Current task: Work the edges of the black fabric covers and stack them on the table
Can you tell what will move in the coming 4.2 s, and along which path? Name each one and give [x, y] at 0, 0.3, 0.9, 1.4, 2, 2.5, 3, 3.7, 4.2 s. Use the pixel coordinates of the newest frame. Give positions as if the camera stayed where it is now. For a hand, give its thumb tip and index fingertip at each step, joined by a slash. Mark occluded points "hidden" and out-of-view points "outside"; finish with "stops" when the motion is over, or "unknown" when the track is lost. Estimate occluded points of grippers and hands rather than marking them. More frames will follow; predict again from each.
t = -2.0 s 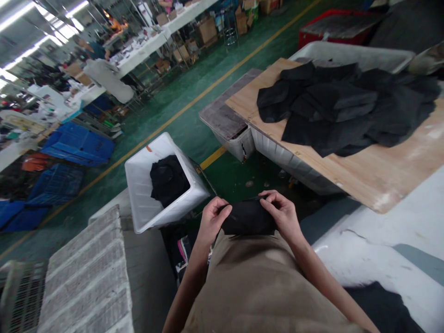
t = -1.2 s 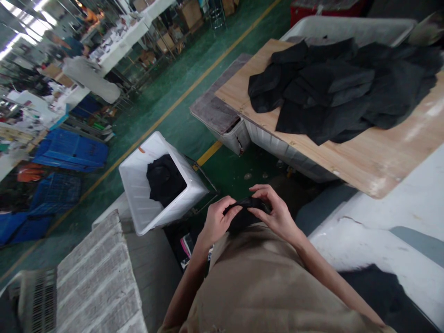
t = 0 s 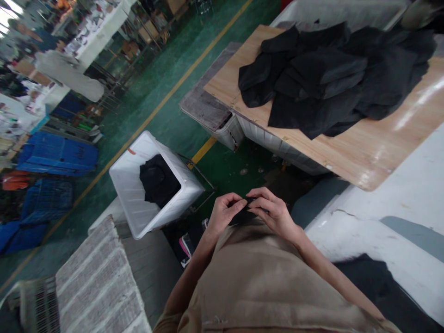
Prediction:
black fabric cover: [242, 214] [245, 216] [253, 217] [261, 215] [262, 215] [266, 216] [261, 218] stops
left hand: [246, 201]/[244, 207] [247, 205]/[244, 210] [252, 208]/[251, 213] [261, 214]/[259, 215] [262, 213]/[260, 214] [259, 211]/[257, 214] [260, 212]/[259, 215] [262, 219]/[261, 215] [263, 223]/[262, 215]
right hand: [252, 208]/[249, 210] [254, 210]/[251, 212] [258, 216]/[257, 215] [262, 211]/[261, 204] [264, 210]/[262, 202] [268, 221]/[262, 206] [264, 214]/[265, 214] [265, 211]/[267, 213] [266, 211]/[269, 212]

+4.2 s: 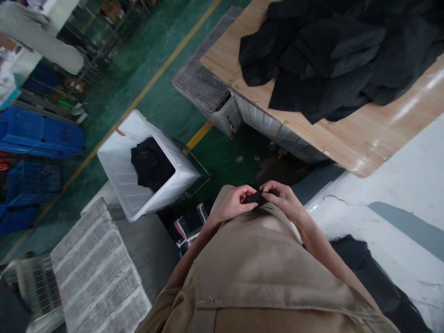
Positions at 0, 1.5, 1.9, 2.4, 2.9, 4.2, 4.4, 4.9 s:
left hand: [259, 205]/[258, 198] [255, 197]/[249, 196] [258, 200]/[251, 199] [254, 192]/[252, 198] [250, 193]/[248, 199] [244, 181]/[251, 196] [256, 197]/[252, 196] [254, 198]/[252, 196]
right hand: [262, 194]/[265, 194] [264, 195]/[270, 193] [261, 195]/[263, 190] [260, 195]/[258, 198] [258, 209]/[259, 210] [258, 192]/[260, 193] stops

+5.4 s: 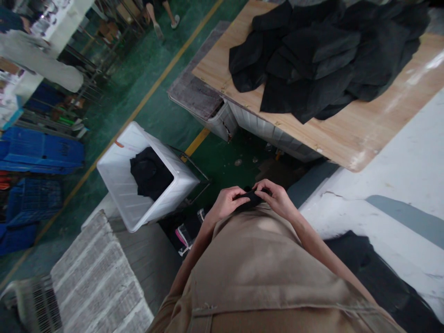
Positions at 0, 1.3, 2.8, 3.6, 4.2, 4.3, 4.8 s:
left hand: [250, 199]/[249, 199] [244, 189]/[247, 198] [250, 201]/[248, 198] stops
right hand: [256, 192]/[257, 194] [252, 197]/[251, 197] [257, 192]/[259, 194] [256, 192]/[259, 193] [252, 198]/[255, 200] [251, 199]/[253, 201] [260, 211]/[256, 197]

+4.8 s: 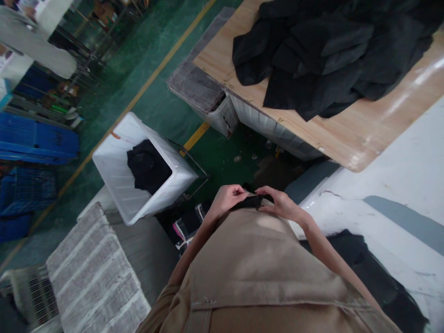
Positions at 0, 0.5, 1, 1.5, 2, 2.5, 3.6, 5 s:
left hand: [250, 195]/[246, 199] [249, 195]/[248, 200] [247, 192]/[245, 198] [247, 190]/[246, 196] [247, 189]/[246, 196] [242, 187]/[245, 195] [247, 194]/[247, 195] [246, 194]/[247, 194]
right hand: [259, 208]/[256, 194] [257, 199]/[255, 196] [253, 206]/[256, 207] [249, 198]/[254, 198] [250, 195]/[254, 195] [252, 193]/[257, 194] [253, 190]/[259, 190] [257, 188]/[261, 190]

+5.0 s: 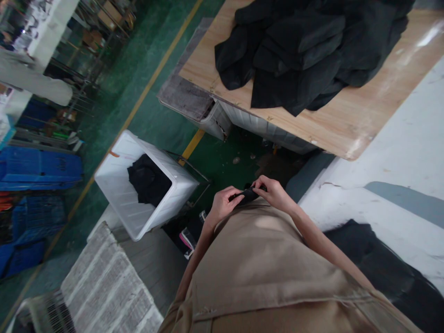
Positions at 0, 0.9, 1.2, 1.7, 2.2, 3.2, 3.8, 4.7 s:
left hand: [244, 196]/[245, 197] [245, 193]/[245, 196] [247, 193]/[247, 194] [249, 196]/[247, 197] [246, 194]/[243, 200] [239, 192]/[237, 200] [243, 191]/[240, 199] [223, 182]/[221, 191]
right hand: [253, 189]/[258, 191] [251, 194]/[255, 194] [252, 191]/[254, 193] [252, 193]/[254, 195] [251, 193]/[252, 195] [248, 195]/[253, 196] [245, 190]/[250, 193] [265, 183]/[269, 184]

